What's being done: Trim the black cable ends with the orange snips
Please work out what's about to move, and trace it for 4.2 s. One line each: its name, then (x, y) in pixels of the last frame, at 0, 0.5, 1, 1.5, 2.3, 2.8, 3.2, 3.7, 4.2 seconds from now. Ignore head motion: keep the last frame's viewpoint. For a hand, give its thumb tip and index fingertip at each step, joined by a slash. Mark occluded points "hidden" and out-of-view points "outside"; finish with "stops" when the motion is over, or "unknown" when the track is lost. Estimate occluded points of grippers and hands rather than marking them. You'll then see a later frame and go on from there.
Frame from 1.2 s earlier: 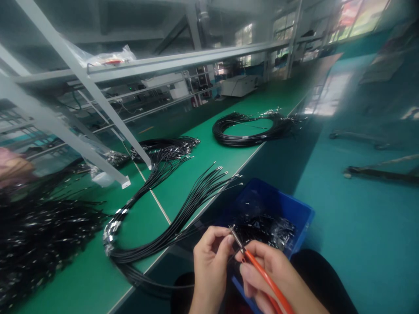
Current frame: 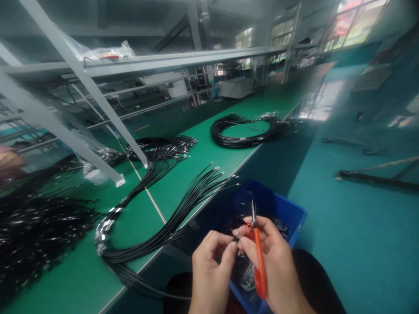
orange snips: (258, 247) (254, 246) (258, 257) (256, 258) (293, 240) (290, 243) (288, 245) (285, 247) (296, 225)
black cable: (236, 239) (235, 240) (221, 233) (224, 236) (182, 235) hidden hidden hidden hidden
black cable: hidden hidden hidden hidden hidden (176, 243) (197, 250) (255, 243) (250, 242)
left hand: (237, 243)/(239, 251) (236, 244)/(237, 252) (221, 237)/(222, 245) (224, 239)/(224, 247) (219, 237)/(223, 238) (208, 232)/(211, 224) (274, 256)/(276, 253) (258, 251)/(258, 262) (250, 246)/(250, 260)
right hand: (237, 235)/(247, 221) (236, 232)/(245, 222) (246, 272)/(238, 256) (243, 268)/(235, 260) (275, 225)/(267, 217) unknown

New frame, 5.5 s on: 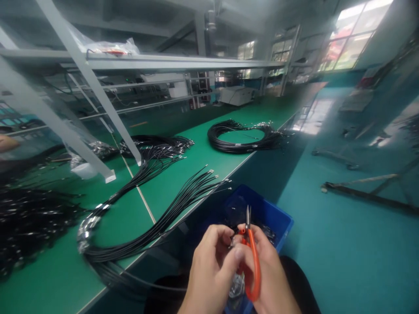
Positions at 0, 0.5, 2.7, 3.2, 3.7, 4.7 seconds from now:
orange snips: (251, 250) (254, 250) hidden (249, 258) (243, 268) (244, 261)
black cable: (232, 242) (234, 246) hidden (227, 242) (219, 233) (222, 233)

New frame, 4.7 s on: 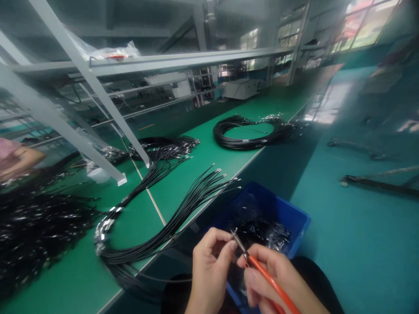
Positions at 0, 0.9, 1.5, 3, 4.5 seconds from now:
orange snips: (259, 269) (276, 256) (280, 264) (308, 261) (279, 257)
black cable: (234, 236) (249, 254) (248, 249) (264, 247) (247, 246)
left hand: (237, 242)/(234, 245) (250, 257)/(247, 268) (244, 253)/(245, 264) (263, 251)/(269, 258) (243, 242)/(242, 250)
right hand: (239, 266)/(243, 269) (249, 238)/(258, 228) (257, 249)/(261, 231) (283, 241)/(286, 226) (258, 241)/(260, 231)

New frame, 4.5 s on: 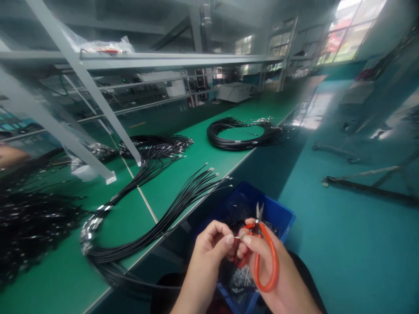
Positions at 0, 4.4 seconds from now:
orange snips: (264, 246) (247, 257)
black cable: (236, 238) (226, 228)
right hand: (246, 233)/(248, 224) (229, 265)/(232, 260)

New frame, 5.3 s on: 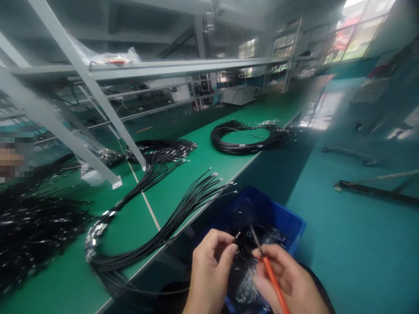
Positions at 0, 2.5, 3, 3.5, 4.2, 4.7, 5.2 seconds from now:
orange snips: (268, 266) (263, 279) (282, 262) (300, 246) (298, 266) (282, 252) (267, 262)
black cable: (236, 238) (229, 245) hidden hidden hidden hidden hidden
black cable: hidden hidden hidden (206, 213) (257, 253) (251, 252) (247, 252)
left hand: (234, 244)/(236, 247) (237, 254)/(234, 258) (181, 239)/(183, 239) (186, 236)/(196, 226) (254, 262)/(254, 269) (252, 262)/(253, 259) (248, 248)/(247, 258)
right hand: (249, 268)/(256, 251) (246, 290)/(246, 279) unknown

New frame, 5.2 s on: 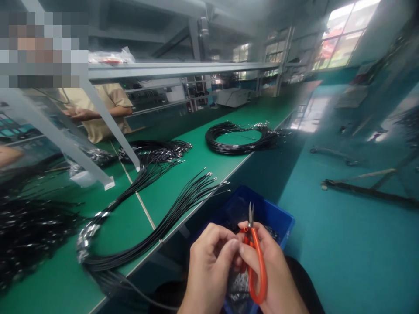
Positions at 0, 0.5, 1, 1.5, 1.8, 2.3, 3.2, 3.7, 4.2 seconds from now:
orange snips: (255, 251) (257, 251) (253, 251) (253, 249) (248, 255) (244, 271) (237, 267) (238, 265) (242, 263)
black cable: (238, 243) (231, 244) (228, 243) (230, 244) (229, 242) (215, 232) (216, 233) (220, 232) (220, 233)
left hand: (238, 240)/(238, 249) (227, 239)/(226, 244) (224, 247)/(229, 242) (233, 248)/(229, 255) (233, 248)/(228, 256) (217, 236)/(218, 238) (218, 236)/(219, 238) (223, 237)/(223, 239) (223, 237)/(224, 237)
right hand: (234, 240)/(243, 226) (239, 238)/(243, 226) (236, 236)/(239, 225) (233, 235)/(241, 224) (232, 240)/(237, 226) (227, 276)/(227, 259) (220, 270)/(220, 265) (219, 265)/(222, 260) (226, 260)/(224, 265)

